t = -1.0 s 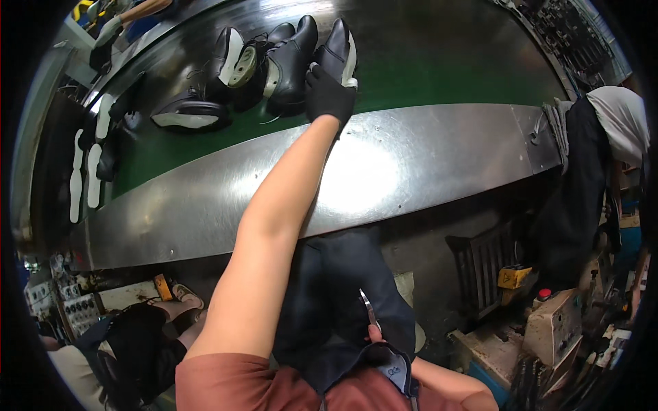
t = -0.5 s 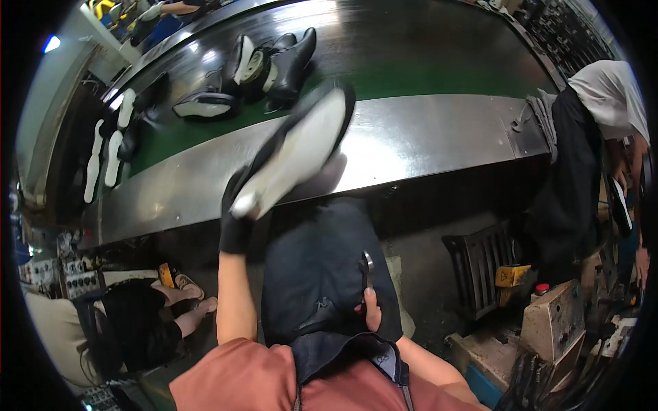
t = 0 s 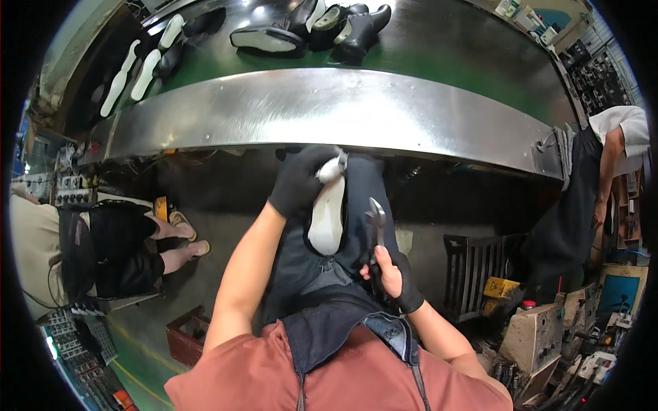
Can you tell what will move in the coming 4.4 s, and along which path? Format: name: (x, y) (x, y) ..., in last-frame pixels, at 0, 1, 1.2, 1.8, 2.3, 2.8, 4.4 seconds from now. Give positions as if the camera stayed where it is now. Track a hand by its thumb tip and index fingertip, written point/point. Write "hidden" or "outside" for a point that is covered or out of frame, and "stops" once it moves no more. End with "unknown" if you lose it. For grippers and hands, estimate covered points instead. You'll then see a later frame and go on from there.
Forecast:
black leather shoe with white insole: (327, 209) (330, 209) (329, 211) (332, 268) (336, 211) (339, 222) (337, 215)
metal lasting pliers: (377, 236) (350, 217) (343, 220) (353, 212) (363, 203) (367, 208) (305, 276)
left hand: (336, 170)/(340, 158) (314, 145)/(351, 169) (315, 153)/(346, 174) (297, 229)/(328, 211) (324, 191)/(322, 169) (340, 243)/(317, 211) (330, 265)/(326, 254)
right hand: (378, 247)/(365, 262) (356, 222)/(344, 227) (349, 227)/(340, 250) (355, 321)/(363, 301) (361, 219)/(360, 243) (369, 206)/(373, 220) (329, 291)/(342, 280)

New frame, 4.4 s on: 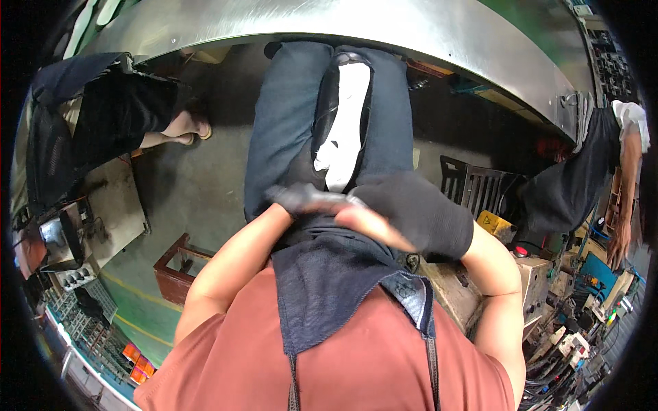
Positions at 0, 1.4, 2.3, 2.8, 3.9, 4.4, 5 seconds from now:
black leather shoe with white insole: (343, 121) (364, 113) (360, 117) (367, 117) (366, 118) (314, 59) outside
metal lasting pliers: (314, 201) (373, 155) (389, 147) (384, 147) (409, 163) (408, 167) (405, 174)
left hand: (332, 180)/(327, 167) (349, 146)/(334, 121) (334, 107)/(333, 118) (336, 101)/(358, 118) (371, 137)/(354, 103) (304, 43)/(332, 45) outside
right hand: (347, 223)/(361, 207) (392, 164)/(406, 154) (399, 152)/(401, 166) (391, 156)/(387, 176) (406, 182)/(405, 192) (408, 174)/(396, 192) (405, 184)/(394, 201)

